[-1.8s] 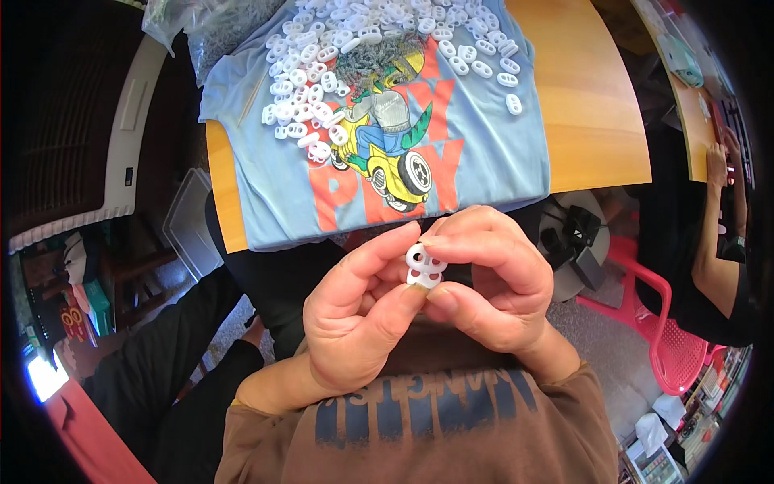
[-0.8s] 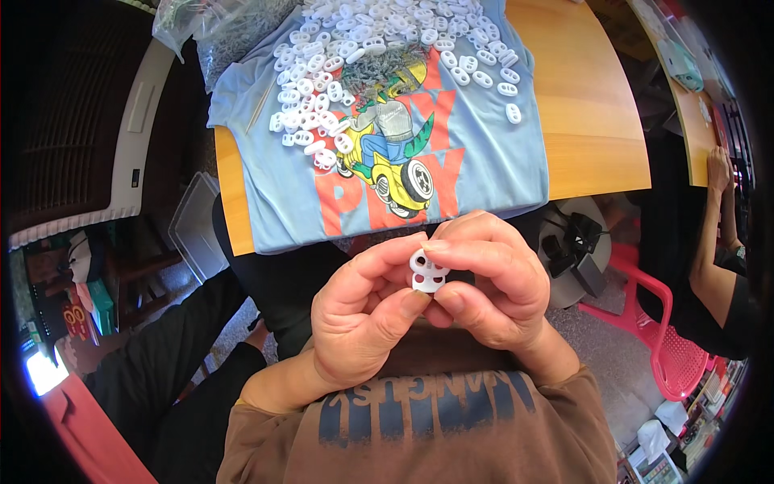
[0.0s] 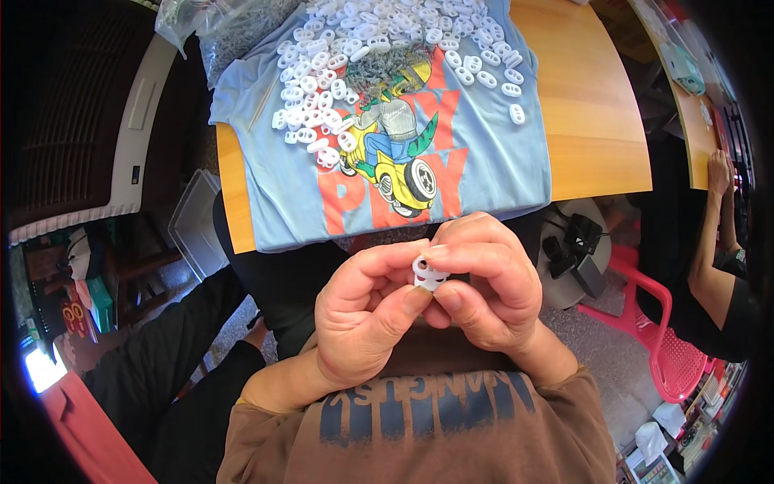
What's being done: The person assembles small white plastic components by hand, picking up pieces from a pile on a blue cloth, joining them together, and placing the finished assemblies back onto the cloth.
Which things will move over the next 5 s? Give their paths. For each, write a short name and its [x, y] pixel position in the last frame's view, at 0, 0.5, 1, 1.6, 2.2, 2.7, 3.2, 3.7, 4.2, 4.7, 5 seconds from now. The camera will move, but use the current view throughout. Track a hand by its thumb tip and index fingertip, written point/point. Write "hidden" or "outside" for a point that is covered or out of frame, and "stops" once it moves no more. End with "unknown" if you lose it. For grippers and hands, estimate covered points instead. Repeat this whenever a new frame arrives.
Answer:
white plastic cord lock assembly: [428, 272] [430, 273] [434, 284] [434, 287] [436, 289] [432, 292] [435, 290] [435, 296] [427, 279] [410, 254] hidden
left hand: [417, 292]/[425, 241] [417, 292]/[421, 243] [424, 305]/[425, 250] [421, 309]/[420, 254] [426, 309]/[424, 263] [428, 310]/[422, 270] [425, 313]/[422, 273] [423, 318]/[419, 274] [419, 297]/[416, 259] [396, 261]/[401, 232] [410, 278]/[416, 245]
right hand: [432, 285]/[433, 251] [432, 286]/[436, 253] [433, 299]/[434, 259] [429, 306]/[419, 259] [437, 303]/[428, 265] [438, 302]/[433, 269] [439, 306]/[426, 262] [434, 312]/[425, 268] [430, 293]/[418, 249] [425, 260]/[399, 239] [442, 275]/[417, 252]

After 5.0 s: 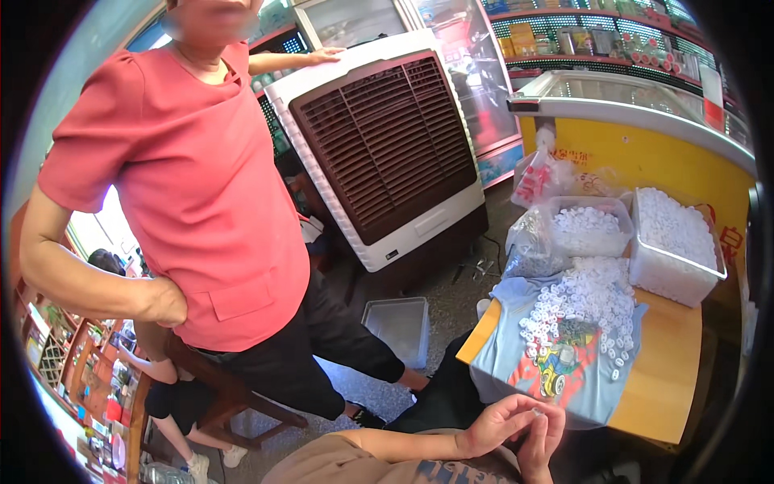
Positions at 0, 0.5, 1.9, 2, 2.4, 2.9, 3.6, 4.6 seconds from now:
left hand: [531, 411]/[540, 403] [529, 425]/[539, 420] [512, 430]/[512, 448] [510, 429]/[510, 447] [507, 438]/[511, 447] [512, 430]/[515, 432] [510, 432]/[514, 432] [478, 463]/[497, 445]
right hand: [543, 416]/[539, 405] [538, 429]/[534, 419] [518, 436]/[518, 424] [517, 436]/[517, 423] [517, 437]/[516, 426] [518, 437]/[515, 430] [516, 440]/[511, 433] [483, 462]/[498, 447]

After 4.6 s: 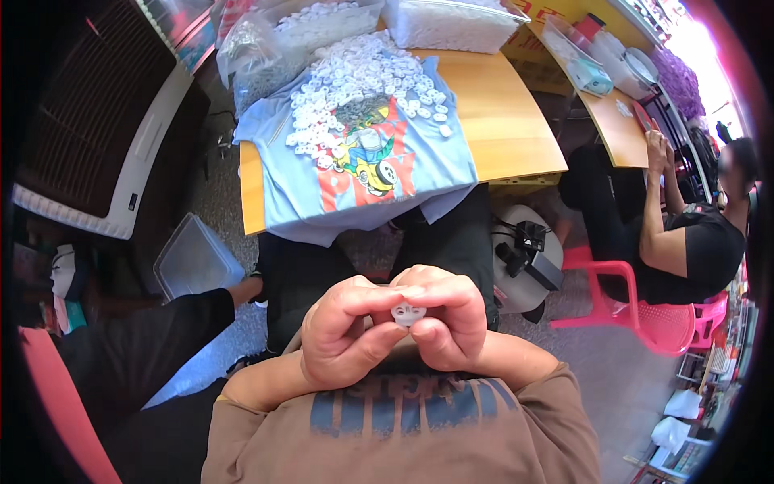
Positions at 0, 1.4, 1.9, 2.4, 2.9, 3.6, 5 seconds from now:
white plastic cord lock assembly: [408, 315] hidden [375, 245] [358, 238] [357, 237] [349, 235] [347, 230]
left hand: [399, 329]/[399, 291] [387, 261]/[396, 256] [372, 241]/[374, 240] [355, 232]/[353, 235] [354, 231]/[351, 235] [347, 230]/[347, 231] [345, 227]/[345, 227]
right hand: [407, 325]/[407, 294] [400, 269]/[393, 254] [404, 231]/[394, 231] [399, 235]/[390, 234] [397, 234]/[389, 234] [391, 232]/[382, 232] [389, 231]/[379, 230]

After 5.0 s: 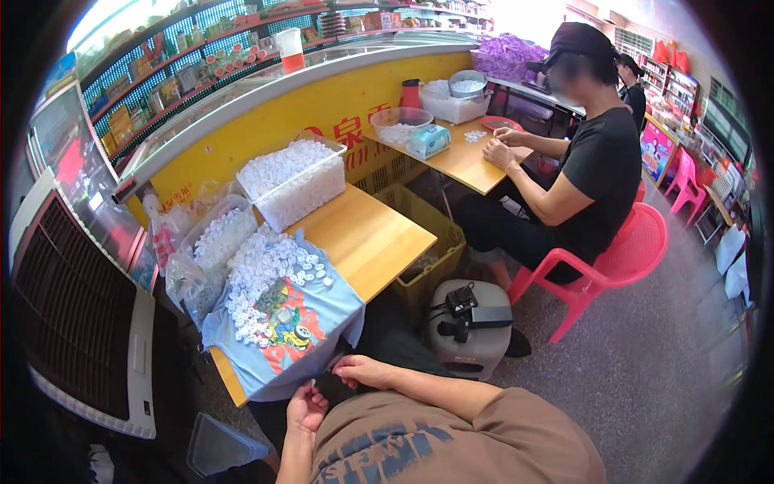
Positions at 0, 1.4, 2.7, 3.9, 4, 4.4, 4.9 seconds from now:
white plastic cord lock assembly: [312, 382] [309, 368] [313, 356] [313, 367] [314, 367] [266, 286] hidden
left hand: [309, 381]/[309, 381] [304, 373]/[306, 363] [313, 362]/[313, 351] [310, 368]/[312, 359] [310, 368]/[311, 360] [260, 284]/[262, 284] [255, 267]/[259, 265]
right hand: [337, 369]/[333, 371] [331, 382]/[329, 387] [314, 357]/[311, 345] unknown

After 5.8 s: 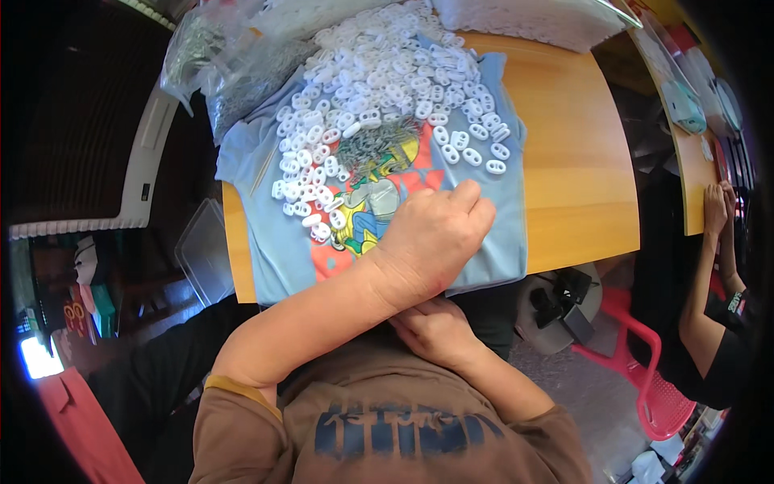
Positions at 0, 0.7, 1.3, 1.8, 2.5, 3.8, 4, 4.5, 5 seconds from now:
white cord lock plunger: [342, 174] [342, 174] [342, 174] hidden hidden [391, 205] [390, 260] [382, 318] [391, 311]
small metal spring: hidden hidden hidden hidden hidden hidden [407, 254] [394, 323] [399, 313]
left hand: [474, 221]/[472, 216] [308, 182]/[310, 169] [333, 184]/[338, 169] [336, 171]/[334, 160] [335, 181]/[324, 177] [373, 211]/[382, 189] [370, 261]/[386, 232] [363, 317]/[369, 298] [376, 310]/[378, 292]
right hand: [398, 320]/[399, 310] [396, 320]/[398, 309] [385, 334]/[383, 323] [422, 243]/[421, 232] [407, 161]/[414, 156] [402, 203]/[397, 198] [420, 255]/[414, 246] [403, 325]/[397, 317] [405, 316]/[408, 306]

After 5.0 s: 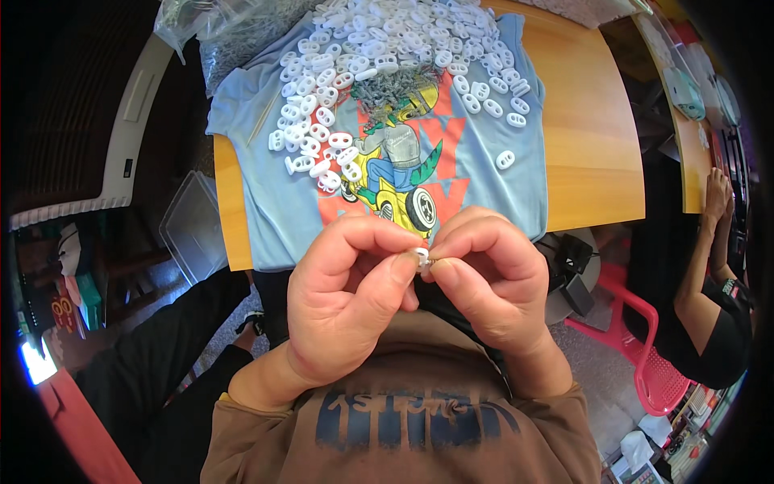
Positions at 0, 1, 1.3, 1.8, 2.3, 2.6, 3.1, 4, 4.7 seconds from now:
white oval cord lock shell: [504, 160] [504, 160] [504, 160] [502, 158] [479, 223] [445, 260] [450, 266] [435, 272] [436, 276]
white cord lock plunger: [421, 259] [425, 260] [404, 234] [381, 225] [391, 245] [407, 270] [420, 287] [424, 283] [428, 293]
small metal spring: [429, 263] [426, 267] [421, 264] [413, 258] [405, 252] [422, 264] [433, 281] hidden hidden
left hand: [405, 258]/[408, 236] [410, 266]/[413, 244] [396, 241]/[395, 223] [367, 221]/[369, 207] [375, 243]/[388, 212] [394, 273]/[404, 241] [411, 286]/[415, 259] [413, 288]/[417, 261] [420, 305]/[427, 242]
right hand: [436, 266]/[439, 253] [429, 264]/[433, 254] [412, 245]/[414, 234] [512, 163]/[515, 140] [495, 220]/[489, 192] [474, 253]/[441, 231] [470, 272]/[459, 236] [441, 278]/[448, 255] [446, 288]/[443, 259]

